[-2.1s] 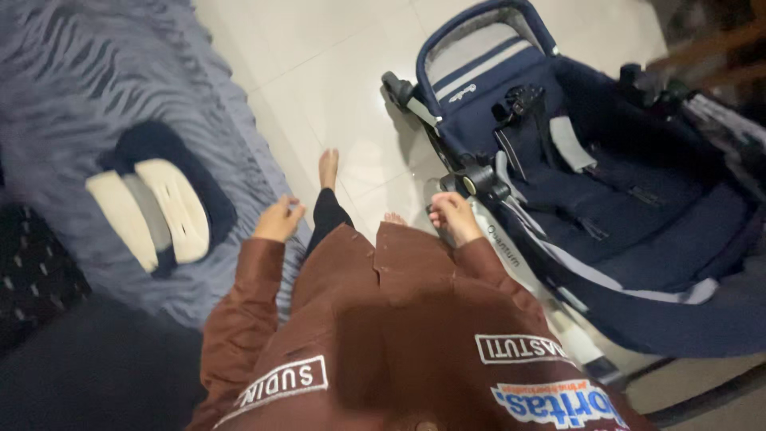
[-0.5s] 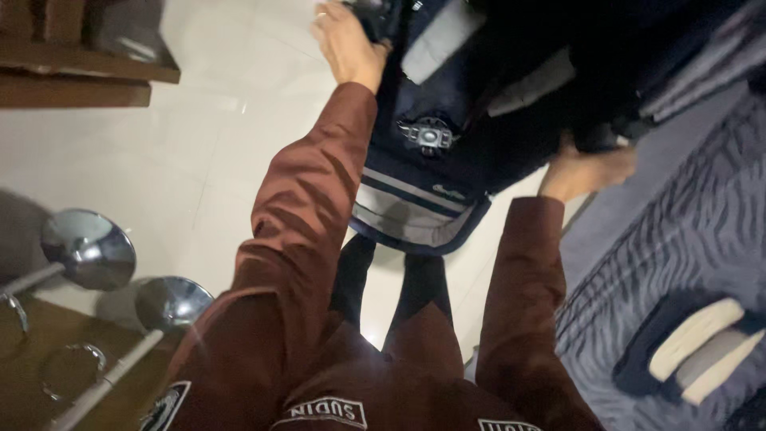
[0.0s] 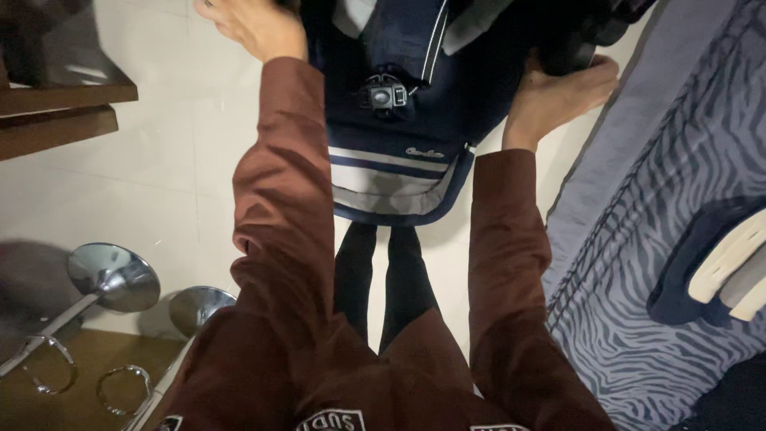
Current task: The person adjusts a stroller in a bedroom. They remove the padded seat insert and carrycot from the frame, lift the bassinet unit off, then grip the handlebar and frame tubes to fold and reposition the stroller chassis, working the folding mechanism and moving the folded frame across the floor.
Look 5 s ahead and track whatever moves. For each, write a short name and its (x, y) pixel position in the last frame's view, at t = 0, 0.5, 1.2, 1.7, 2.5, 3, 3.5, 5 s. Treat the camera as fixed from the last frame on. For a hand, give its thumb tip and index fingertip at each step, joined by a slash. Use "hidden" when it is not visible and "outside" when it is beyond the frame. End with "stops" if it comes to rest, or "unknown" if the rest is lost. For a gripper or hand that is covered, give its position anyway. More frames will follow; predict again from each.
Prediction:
navy stroller seat with canopy: (413, 54) (410, 48) outside outside outside outside outside outside
right hand: (537, 43)/(595, 51) (534, 45)/(589, 56) (533, 37)/(589, 48) (535, 35)/(593, 40) (532, 36)/(586, 45) (527, 41)/(595, 38) (524, 26)/(625, 12) (517, 51)/(584, 41)

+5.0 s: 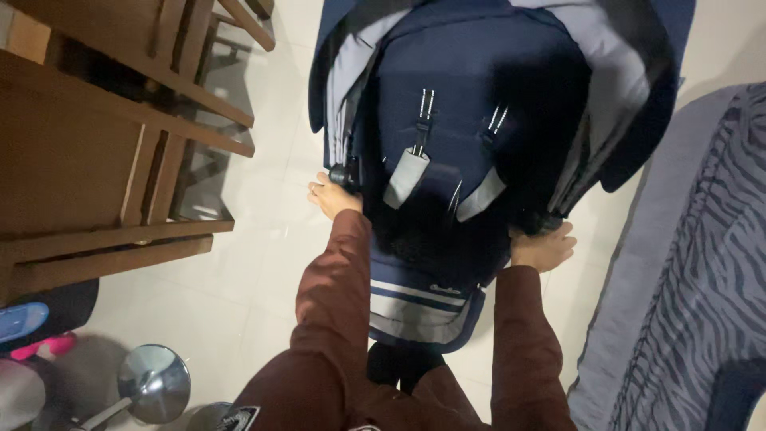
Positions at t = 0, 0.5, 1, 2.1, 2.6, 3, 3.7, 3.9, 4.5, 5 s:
navy stroller seat with canopy: (461, 156) (461, 158) (434, 161) (443, 174) (436, 165) (433, 160) (572, 251) (654, 343) outside outside
left hand: (354, 191)/(322, 172) (354, 195)/(319, 176) (352, 197)/(316, 177) (355, 207)/(322, 187) (344, 224)/(307, 202) (336, 256)/(307, 238) (453, 350)/(418, 308) (555, 404)/(544, 380) outside outside
right hand: (513, 228)/(559, 225) (513, 229)/(558, 225) (515, 229)/(555, 229) (518, 237)/(556, 233) (531, 256)/(579, 254) (541, 319)/(584, 328) outside outside outside outside

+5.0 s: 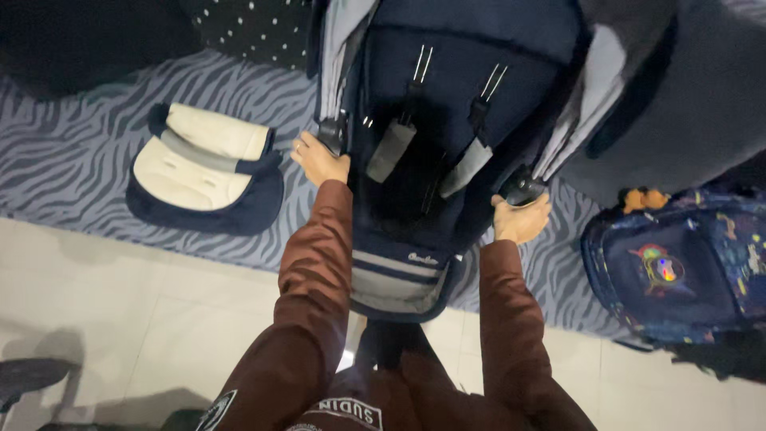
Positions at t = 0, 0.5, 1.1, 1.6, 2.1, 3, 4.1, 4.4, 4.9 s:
left hand: (338, 157)/(310, 137) (357, 136)/(327, 111) (333, 139)/(324, 149) unknown
right hand: (495, 199)/(536, 196) (493, 174)/(535, 168) (502, 167)/(563, 164) (307, 327)/(298, 305) outside outside outside outside outside

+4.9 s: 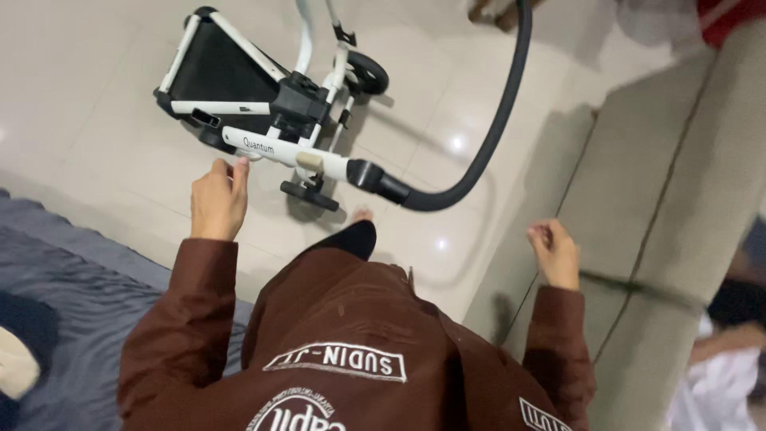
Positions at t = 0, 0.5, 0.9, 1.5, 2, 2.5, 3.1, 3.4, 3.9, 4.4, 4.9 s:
white wheeled stroller frame: (302, 110) (302, 110) (302, 110) (288, 111) (286, 113) (282, 118) (284, 120) (283, 119) (286, 118) stops
left hand: (244, 161)/(235, 180) (303, 173)/(295, 189) (346, 172)/(302, 186) (328, 186)/(315, 199) (318, 183)/(289, 177) (269, 177)/(254, 170) (271, 181)/(252, 177) (282, 175)/(262, 183) (284, 178)/(267, 187) (288, 183)/(272, 197) (295, 186)/(279, 200)
right hand: (532, 230)/(539, 227) (494, 83)/(497, 79) outside outside outside outside outside outside outside outside outside

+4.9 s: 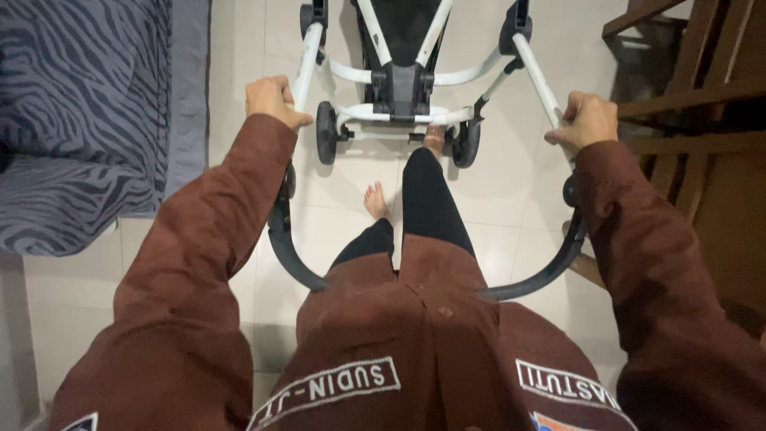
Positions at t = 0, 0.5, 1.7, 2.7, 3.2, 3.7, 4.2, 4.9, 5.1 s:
white wheeled stroller frame: (402, 93) (403, 92) (406, 97) (402, 88) (394, 87) (357, 83) (352, 88) (361, 89) (361, 88)
left hand: (308, 119)/(284, 107) (305, 93)/(292, 89) (296, 87)/(296, 77) (289, 107)/(303, 122) (298, 121)/(312, 134) (285, 147)/(324, 167) (291, 119)/(338, 143) (309, 144)/(340, 157) (298, 148)/(336, 154)
right hand: (548, 139)/(568, 125) (545, 134)/(564, 121) (542, 132)/(561, 116) (546, 145)/(567, 130) (480, 131)/(497, 84) (316, 137)/(312, 123) (334, 127)/(322, 119) (325, 142)/(317, 139) (327, 142)/(320, 141)

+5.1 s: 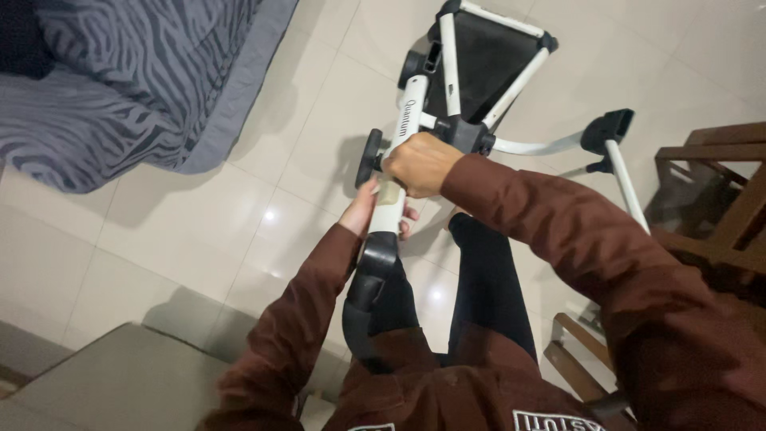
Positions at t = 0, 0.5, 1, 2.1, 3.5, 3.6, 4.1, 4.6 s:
white wheeled stroller frame: (464, 139) (475, 134) (463, 123) (459, 115) (504, 136) stops
left hand: (374, 169)/(411, 190) (370, 316)/(356, 305) (363, 296)/(353, 288) (403, 179)/(378, 155) (376, 170)/(371, 171) stops
right hand: (410, 177)/(403, 174) (408, 175)/(401, 169) (405, 161)/(403, 156) (400, 170)/(401, 165) (619, 275)/(649, 269) (614, 272)/(645, 262) (633, 253)/(629, 253) (633, 267)/(639, 264)

